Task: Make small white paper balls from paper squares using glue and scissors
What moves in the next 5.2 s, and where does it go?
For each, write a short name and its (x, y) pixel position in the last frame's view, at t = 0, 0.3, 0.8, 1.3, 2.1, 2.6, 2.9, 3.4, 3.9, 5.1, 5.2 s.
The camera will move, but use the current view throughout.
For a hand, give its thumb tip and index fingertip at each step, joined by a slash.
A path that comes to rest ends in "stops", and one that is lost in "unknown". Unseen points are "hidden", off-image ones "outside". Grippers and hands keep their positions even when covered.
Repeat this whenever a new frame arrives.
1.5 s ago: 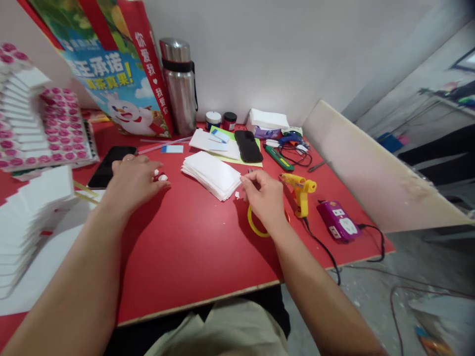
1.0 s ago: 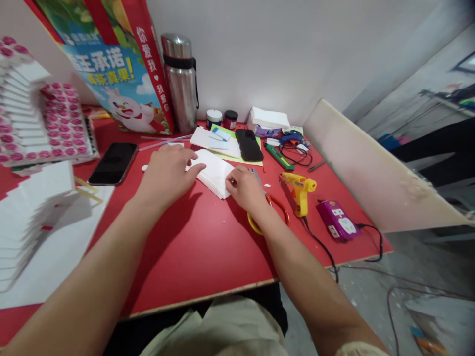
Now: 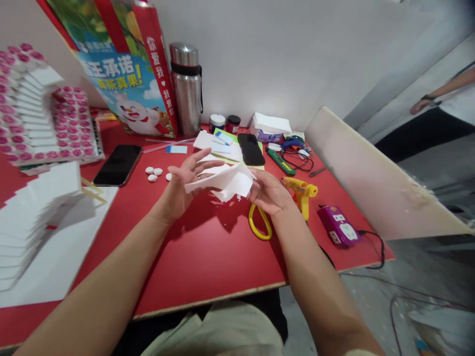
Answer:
white paper sheet: (225, 181) (225, 179) (230, 193) (235, 191) (239, 204) (239, 203) (240, 199) (237, 200) (237, 206) (233, 196) (233, 196)
left hand: (177, 161)/(213, 150) (211, 174)/(211, 172) (219, 183)/(220, 180) (212, 182)/(220, 178) (223, 189)/(220, 192) (224, 192)/(226, 189) (217, 186)/(225, 181) (217, 186)/(220, 180) (223, 192)/(225, 191) (215, 184)/(217, 180) (213, 181)/(215, 178)
right hand: (247, 171)/(244, 172) (249, 166)/(248, 174) (234, 187)/(234, 175) (242, 179)/(238, 176) (232, 188)/(237, 185) (231, 190)/(234, 187) (239, 190)/(234, 182) (244, 189)/(237, 187) (227, 201)/(225, 193) (230, 192)/(223, 183) (232, 191)/(224, 184)

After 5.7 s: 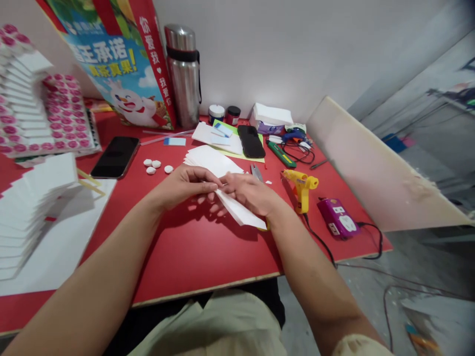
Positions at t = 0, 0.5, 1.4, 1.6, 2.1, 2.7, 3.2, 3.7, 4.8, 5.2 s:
white paper sheet: (239, 210) (229, 192) (225, 185) (223, 187) (222, 190) (221, 186) (221, 187) (240, 209) (238, 204) (238, 204)
left hand: (219, 186)/(218, 186) (222, 185)/(219, 181) (223, 168)/(221, 183) (228, 181)/(220, 196) (223, 193)/(214, 202) (219, 175)/(220, 195) (222, 185)/(218, 193) (221, 183)/(220, 190) (219, 186)/(222, 183) (226, 185)/(231, 176)
right hand: (226, 172)/(218, 187) (217, 184)/(222, 193) (229, 183)/(231, 192) (226, 191)/(227, 198) (225, 192)/(227, 200) (225, 187)/(228, 194) (222, 188)/(226, 193) (227, 182)/(230, 192) (225, 179)/(227, 192) (227, 177)/(228, 190)

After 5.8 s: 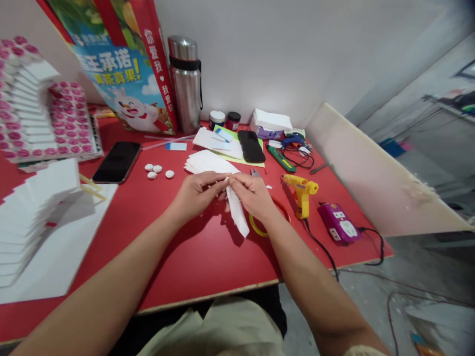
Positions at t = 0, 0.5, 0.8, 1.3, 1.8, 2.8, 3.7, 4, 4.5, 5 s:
left hand: (227, 183)/(233, 181) (224, 187)/(233, 183) (220, 187)/(234, 183) (222, 184)/(230, 182) (224, 181)/(226, 182) stops
right hand: (227, 180)/(220, 188) (225, 182)/(225, 194) (225, 182)/(226, 196) (225, 180)/(227, 197) (224, 178)/(222, 185) (221, 186)/(227, 183) (223, 184)/(226, 186) (220, 183)/(225, 179) (225, 180)/(227, 183) (223, 183)/(224, 184)

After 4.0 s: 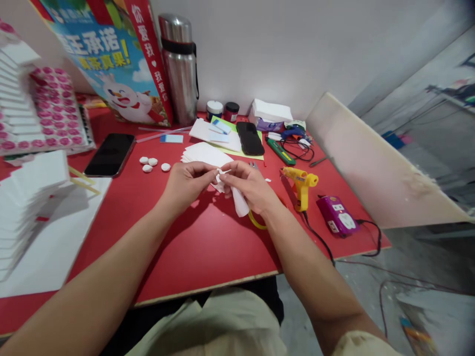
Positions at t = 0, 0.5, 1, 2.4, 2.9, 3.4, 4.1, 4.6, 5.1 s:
left hand: (219, 173)/(221, 175) (220, 171)/(220, 174) (223, 175)/(222, 176) (222, 173)/(229, 173) (222, 172)/(227, 170) (224, 172)/(224, 169) (224, 175)/(234, 170) (219, 168)/(228, 169) (219, 167)/(224, 167)
right hand: (218, 175)/(223, 171) (223, 172)/(225, 175) (221, 175)/(222, 177) (223, 171)/(227, 175) (225, 168)/(220, 175) (220, 171)/(228, 177) (225, 171)/(227, 177) (230, 160)/(224, 170) (224, 165)/(220, 172)

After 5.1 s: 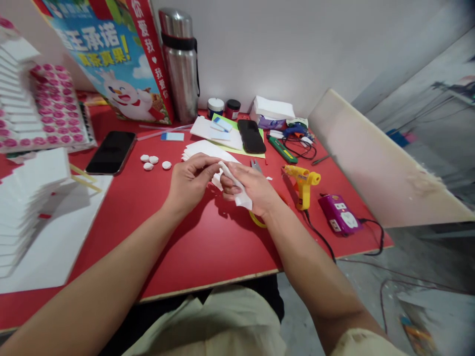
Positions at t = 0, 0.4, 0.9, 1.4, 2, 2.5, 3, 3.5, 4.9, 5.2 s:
white paper sheet: (236, 188) (224, 173) (228, 169) (226, 170) (239, 184) (229, 172) (225, 174) (228, 168) (226, 174) (226, 174)
left hand: (220, 165)/(226, 165) (223, 166)/(227, 165) (225, 172)/(236, 161) (226, 169)/(234, 167) (221, 167)/(229, 167) (221, 166)/(228, 167) (223, 168)/(229, 171) (226, 171)/(233, 159) (221, 166)/(224, 171) (225, 167)/(229, 170)
right hand: (225, 162)/(221, 169) (223, 166)/(226, 178) (227, 165)/(226, 179) (226, 168)/(223, 176) (233, 164)/(222, 173) (228, 160)/(230, 178) (224, 166)/(230, 179) (229, 164)/(229, 176) (223, 167)/(225, 170) (226, 166)/(230, 175)

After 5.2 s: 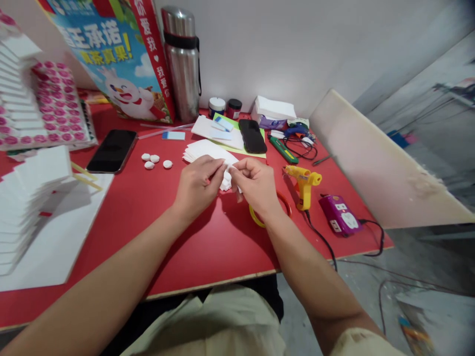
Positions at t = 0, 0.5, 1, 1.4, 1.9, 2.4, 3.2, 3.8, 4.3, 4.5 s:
white paper sheet: (228, 174) (228, 170) (236, 178) (236, 182) (235, 182) (225, 176) (226, 171) (227, 170) (227, 174) (232, 176)
right hand: (227, 166)/(232, 174) (229, 169)/(232, 178) (240, 152)/(228, 169) (230, 167)/(221, 167) (227, 175)/(221, 167) (224, 174)/(219, 166) (225, 169)/(228, 180) (225, 169)/(226, 182) (226, 166)/(226, 180) (234, 157)/(227, 168)

